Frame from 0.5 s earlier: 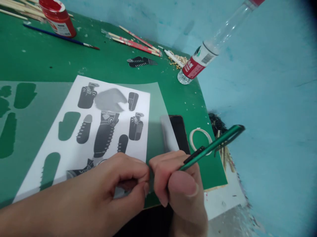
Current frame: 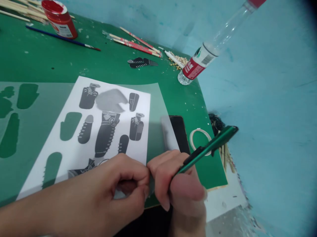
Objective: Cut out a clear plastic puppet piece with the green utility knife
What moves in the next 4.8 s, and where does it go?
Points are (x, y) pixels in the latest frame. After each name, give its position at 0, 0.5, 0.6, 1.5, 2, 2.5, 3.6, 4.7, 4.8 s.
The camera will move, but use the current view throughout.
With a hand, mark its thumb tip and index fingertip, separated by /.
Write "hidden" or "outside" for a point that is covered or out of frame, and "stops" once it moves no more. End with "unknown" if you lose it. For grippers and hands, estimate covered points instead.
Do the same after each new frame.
green utility knife: (199, 154) (198, 150) (212, 155) (263, 208) (236, 187) (218, 191) (240, 198) (178, 144) (175, 152)
small clear plastic puppet piece: hidden (151, 187) (151, 182) (144, 152) (148, 135) (137, 134) (145, 148) (137, 137) (140, 138)
right hand: (192, 184)/(168, 216) (208, 159)/(173, 206) (221, 143)/(184, 202) (248, 155)/(197, 169) (231, 151)/(180, 168) (184, 143)/(170, 146) (229, 159)/(188, 144) (171, 143)/(164, 142) (166, 151)/(155, 141)

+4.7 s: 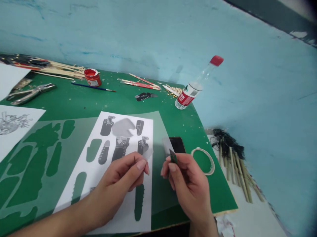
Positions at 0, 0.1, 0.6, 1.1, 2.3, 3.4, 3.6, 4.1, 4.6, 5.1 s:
green utility knife: (175, 163) (172, 170) (157, 192) (158, 194) (160, 192) (158, 194) (157, 194) (156, 189) (157, 180) (158, 182)
small clear plastic puppet piece: (144, 159) (146, 159) (151, 180) (154, 186) (154, 186) (155, 187) (155, 188) (152, 184) (152, 184) (151, 180)
left hand: (149, 157)/(145, 177) (149, 159)/(146, 179) (148, 181)/(148, 200) (150, 185)/(153, 200) (146, 186)/(150, 203) (146, 187)/(154, 204) (143, 185)/(151, 203) (137, 184)/(148, 198) (133, 187)/(151, 193) (135, 183)/(147, 200)
right hand: (169, 162)/(164, 162) (165, 169)/(157, 161) (156, 181)/(146, 170) (154, 180)/(148, 172) (161, 178)/(148, 172) (159, 179)/(149, 170) (159, 178)/(149, 170) (162, 175)/(147, 172) (161, 173)/(146, 171) (161, 172)/(149, 164)

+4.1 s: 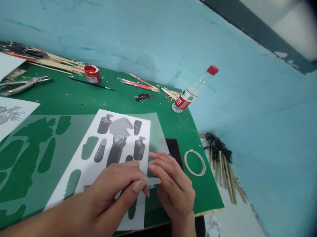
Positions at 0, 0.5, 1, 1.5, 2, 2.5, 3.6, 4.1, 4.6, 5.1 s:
green utility knife: (153, 186) (154, 178) (155, 180) (176, 178) (166, 182) (164, 183) (165, 182) (167, 183) (169, 184) (168, 185)
small clear plastic puppet piece: (150, 182) (149, 182) (149, 178) (147, 171) (148, 170) (148, 168) (148, 168) (147, 170) (149, 178) (149, 183)
left hand: (134, 181)/(146, 194) (131, 185)/(149, 189) (133, 180)/(144, 196) (138, 172)/(143, 192) (144, 171)/(140, 196) (144, 167)/(137, 195) (143, 168)/(137, 192) (138, 171)/(138, 191) (138, 181)/(141, 198) (140, 185)/(138, 202)
right hand: (159, 174)/(145, 170) (158, 172)/(144, 169) (158, 171)/(147, 162) (167, 169)/(160, 162) (155, 175)/(147, 181) (154, 175)/(148, 178) (155, 172)/(147, 179) (151, 171)/(149, 179) (149, 177)/(168, 196) (148, 179)/(170, 197)

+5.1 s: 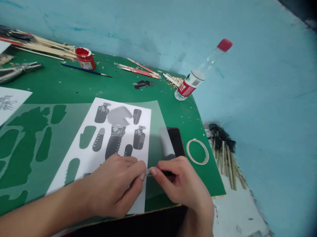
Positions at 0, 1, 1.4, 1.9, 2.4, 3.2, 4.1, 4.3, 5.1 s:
green utility knife: (168, 174) (177, 172) (174, 173) (174, 173) (175, 173) (168, 173) (167, 174) (166, 173) (165, 172)
small clear plastic puppet piece: (149, 171) (150, 168) (151, 165) (151, 166) (151, 163) (148, 162) (148, 160) stops
left hand: (139, 174)/(137, 189) (140, 166)/(139, 188) (137, 168)/(141, 184) (136, 168)/(143, 182) (139, 166)/(141, 182) (137, 160)/(135, 186) (139, 157)/(132, 188) (141, 157)/(135, 186) (143, 157)/(134, 184)
right hand: (148, 168)/(171, 185) (156, 164)/(171, 181) (150, 171)/(146, 168) (150, 169)/(147, 171) (150, 170)/(149, 172) (151, 166)/(133, 163) (150, 167)/(134, 166) (151, 166)/(135, 164) (153, 165)/(140, 168)

